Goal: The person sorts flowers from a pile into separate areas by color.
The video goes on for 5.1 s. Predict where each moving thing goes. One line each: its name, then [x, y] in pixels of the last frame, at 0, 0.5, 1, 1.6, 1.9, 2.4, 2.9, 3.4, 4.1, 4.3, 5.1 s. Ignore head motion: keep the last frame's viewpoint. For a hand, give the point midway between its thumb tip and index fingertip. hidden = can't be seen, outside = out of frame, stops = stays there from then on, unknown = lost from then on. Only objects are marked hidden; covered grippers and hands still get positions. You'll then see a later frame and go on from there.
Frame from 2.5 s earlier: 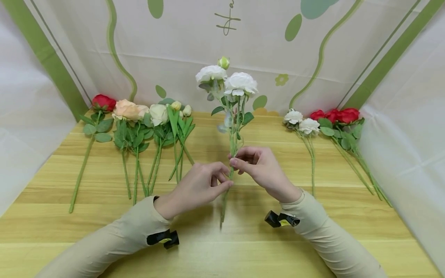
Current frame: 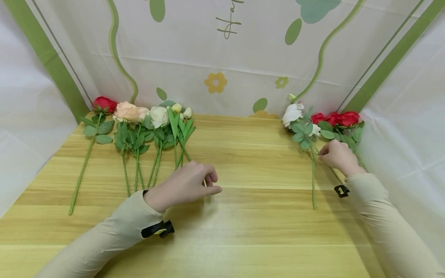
white ruffled flower sprig with bud: [310, 142] [304, 150] stops
pale yellow tulip: [175, 138] [175, 138] [175, 138] [175, 138] [175, 138] [175, 138] [182, 136] [202, 124] [232, 142] [234, 144] [260, 145]
left hand: [218, 189] [217, 190] [216, 188] [182, 162] [174, 160] [173, 163] [172, 155] [199, 156] [222, 186] [223, 191] [205, 190]
right hand: [321, 157] [313, 164] [312, 162] [276, 154] [261, 155] [251, 164] [251, 165] [239, 161] [224, 163] [226, 163] [261, 152]

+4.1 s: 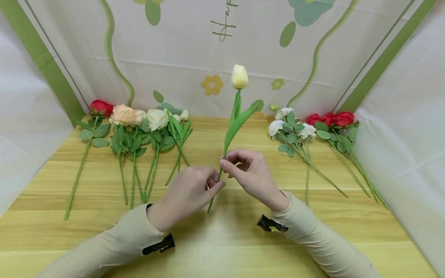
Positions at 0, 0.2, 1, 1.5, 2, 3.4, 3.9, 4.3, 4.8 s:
pale yellow tulip: [227, 142] [229, 143] [255, 146] stops
white tulip: [179, 148] [179, 148] [179, 148] [179, 148] [179, 148] [179, 148] [181, 147] [176, 137] [204, 130]
left hand: [219, 187] [220, 192] [202, 191] [199, 190] [200, 186] [176, 152] [179, 154] [177, 144] [210, 148]
right hand: [221, 164] [222, 164] [257, 153] [265, 153] [260, 154] [242, 164] [242, 165] [242, 165] [242, 156]

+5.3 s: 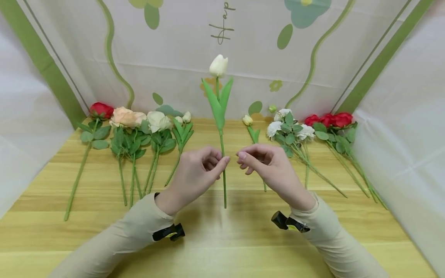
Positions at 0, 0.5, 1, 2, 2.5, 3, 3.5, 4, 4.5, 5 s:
white tulip: [221, 133] [236, 153] [239, 153] [254, 147] [251, 147] stops
left hand: [226, 164] [234, 180] [238, 184] [225, 181] [223, 182] [217, 177] [177, 158] [175, 165] stops
right hand: [238, 157] [235, 166] [240, 163] [262, 145] [256, 145] [257, 146] [254, 159] [248, 165] stops

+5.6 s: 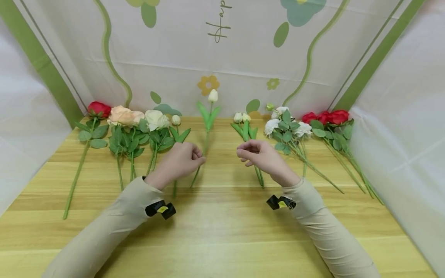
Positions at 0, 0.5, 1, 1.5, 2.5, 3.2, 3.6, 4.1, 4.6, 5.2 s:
white tulip: [207, 135] [233, 134] [233, 133] [244, 133] [256, 146] stops
left hand: [203, 162] [226, 171] [230, 173] [230, 182] [227, 186] [224, 188] [224, 190] [221, 189] [194, 167] [177, 162]
right hand: [237, 151] [233, 146] [227, 158] [240, 148] [259, 151] [256, 150] [254, 152] [255, 150] [257, 142] [253, 146]

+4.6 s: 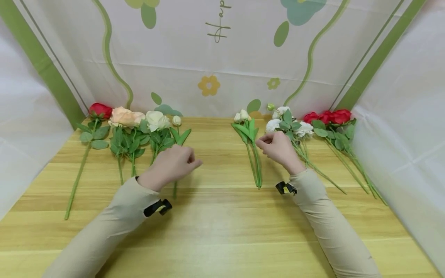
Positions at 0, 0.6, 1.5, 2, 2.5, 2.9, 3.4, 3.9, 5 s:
white tulip: [179, 144] [179, 144] [179, 144] [179, 144] [178, 150] [192, 151] [208, 133] [212, 133] [255, 139]
left hand: [194, 168] [177, 163] [179, 165] [175, 167] [176, 165] [186, 162] [211, 153] [216, 156] [217, 162]
right hand: [257, 142] [253, 146] [252, 149] [250, 151] [248, 152] [242, 157] [217, 172] [214, 174] [265, 156]

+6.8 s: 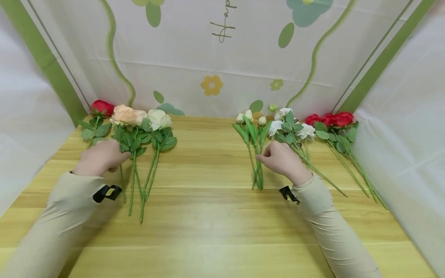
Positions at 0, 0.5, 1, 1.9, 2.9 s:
peach rose: [120, 144] hidden hidden [155, 118] [188, 138]
right hand: [264, 161] [262, 162] [262, 163] [246, 167] [196, 187]

